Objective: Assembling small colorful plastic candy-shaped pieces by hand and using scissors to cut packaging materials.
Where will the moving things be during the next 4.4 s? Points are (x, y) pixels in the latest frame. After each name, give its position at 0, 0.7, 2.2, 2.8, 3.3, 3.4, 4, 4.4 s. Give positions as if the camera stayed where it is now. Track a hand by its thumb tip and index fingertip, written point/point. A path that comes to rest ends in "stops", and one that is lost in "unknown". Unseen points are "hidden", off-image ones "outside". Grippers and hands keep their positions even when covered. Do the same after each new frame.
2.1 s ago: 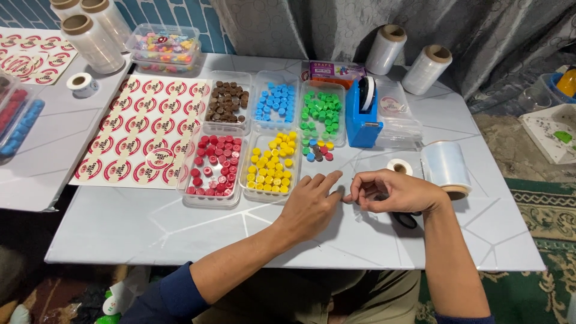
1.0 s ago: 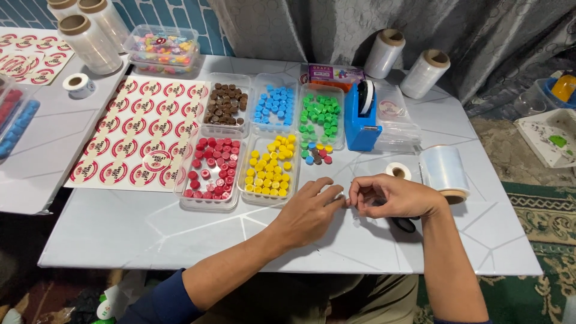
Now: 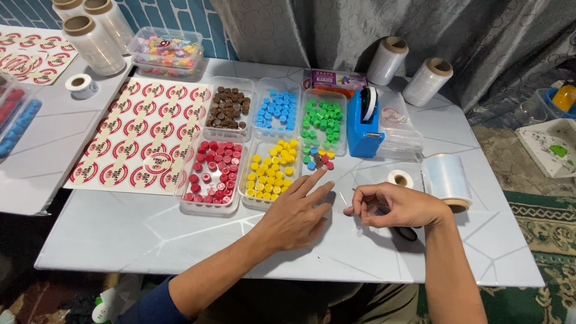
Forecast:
small clear plastic wrapper: (347, 202) (353, 195) (286, 156) (293, 154) (296, 158) stops
yellow candy-shaped piece: hidden hidden hidden (321, 135) (312, 143) (311, 145) (299, 157) (301, 159)
left hand: (326, 222)/(329, 210) (347, 216)/(344, 178) (287, 155)/(265, 130) (293, 155)/(276, 130) (296, 157)/(287, 140) (295, 156)/(287, 141) (296, 156)/(300, 150) (298, 158)/(304, 150)
right hand: (361, 227)/(355, 219) (353, 203)/(356, 193) (297, 168)/(302, 162) (317, 143)/(314, 128) (314, 173)/(306, 169) (308, 174)/(300, 168) (302, 161)/(299, 159) (300, 162)/(305, 153)

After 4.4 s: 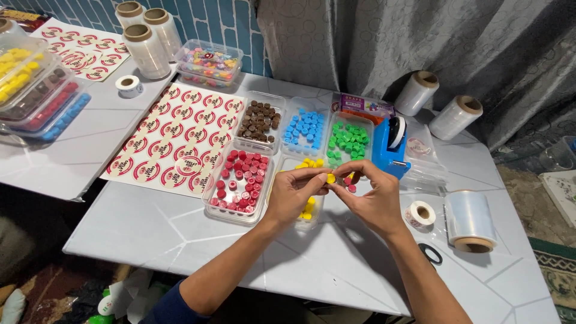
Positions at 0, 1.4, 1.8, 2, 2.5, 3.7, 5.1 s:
small clear plastic wrapper: (327, 179) (332, 180) (331, 181) (330, 178) (326, 175) (319, 168) (326, 174)
yellow candy-shaped piece: (330, 179) (333, 178) (332, 179) (330, 177) (327, 174) (320, 166) (328, 173)
left hand: (327, 177)/(332, 170) (331, 181)/(332, 172) (333, 181)/(331, 175) (331, 180)/(329, 176) (329, 176)/(324, 172) (317, 163)/(319, 166) (336, 183)/(329, 170)
right hand: (329, 182)/(336, 174) (338, 175)/(341, 161) (337, 172)/(338, 166) (336, 174)/(336, 170) (331, 176)/(331, 174) (326, 189)/(326, 165) (326, 177)/(330, 176)

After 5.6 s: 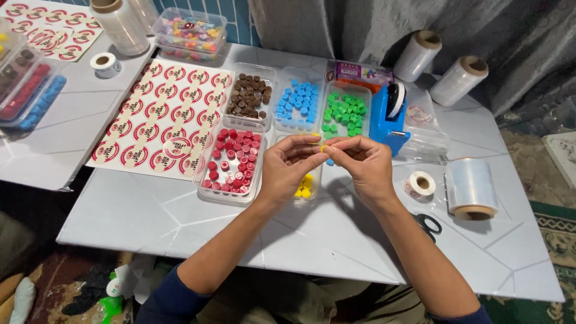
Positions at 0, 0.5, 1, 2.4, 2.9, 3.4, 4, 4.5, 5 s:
small clear plastic wrapper: (323, 149) (324, 152) (321, 153) (311, 157) (311, 157) (312, 159) (313, 158) (319, 157) (324, 161)
left hand: (330, 155)/(319, 137) (329, 156)/(323, 140) (324, 160)/(317, 138) (313, 150)/(307, 132) (314, 151)/(311, 133) (313, 155)/(306, 135) (320, 161)/(308, 130) (322, 164)/(312, 126) (325, 170)/(308, 119)
right hand: (324, 148)/(331, 147) (326, 148)/(331, 146) (323, 153)/(330, 148) (308, 166)/(317, 147) (318, 161)/(314, 159) (326, 157)/(313, 163) (328, 157)/(312, 162) (322, 155)/(318, 161) (320, 154)/(328, 131)

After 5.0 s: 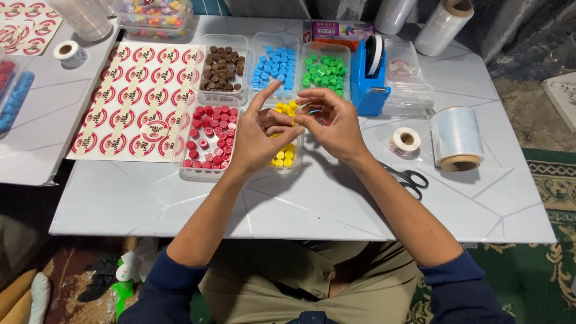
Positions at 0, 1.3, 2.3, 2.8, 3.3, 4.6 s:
small clear plastic wrapper: (298, 123) (292, 121) (288, 115) (283, 111) (290, 115) (292, 112)
left hand: (299, 133)/(276, 81) (301, 131)/(290, 102) (293, 121)/(290, 109) (278, 111)/(279, 100) (284, 112)/(283, 103) (299, 116)/(293, 100)
right hand: (293, 117)/(299, 91) (293, 117)/(291, 113) (296, 115)/(289, 116) (290, 124)/(280, 115) (296, 120)/(295, 119) (303, 114)/(296, 106)

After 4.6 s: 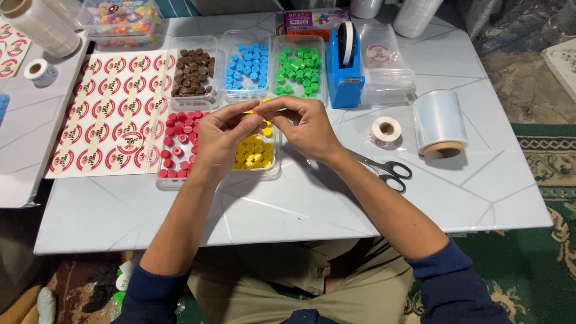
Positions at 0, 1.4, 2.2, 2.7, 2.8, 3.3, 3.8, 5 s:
right hand: (265, 115)/(256, 107) (254, 128)/(244, 113) (254, 129)/(242, 108) (256, 130)/(244, 110) (251, 133)/(243, 108) (254, 131)/(243, 105) stops

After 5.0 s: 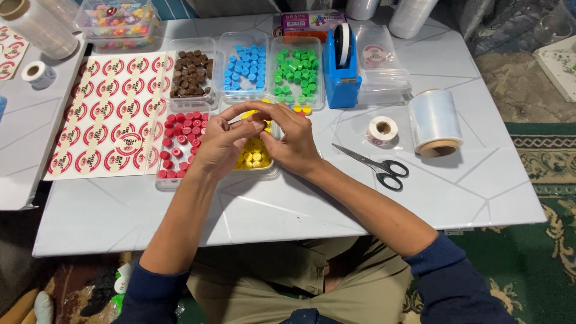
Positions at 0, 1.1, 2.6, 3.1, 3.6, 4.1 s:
small clear plastic wrapper: (260, 123) (263, 122) (270, 116) (272, 97) (268, 102) (274, 108)
left hand: (266, 125)/(261, 100) (267, 124)/(262, 100) (271, 121)/(265, 97) (269, 104)/(271, 92) (265, 107)/(265, 96) (268, 116)/(271, 106)
right hand: (253, 128)/(247, 103) (255, 127)/(248, 99) (281, 93)/(279, 69) (289, 84)/(275, 79) (316, 57)/(300, 64) (282, 86)/(282, 102)

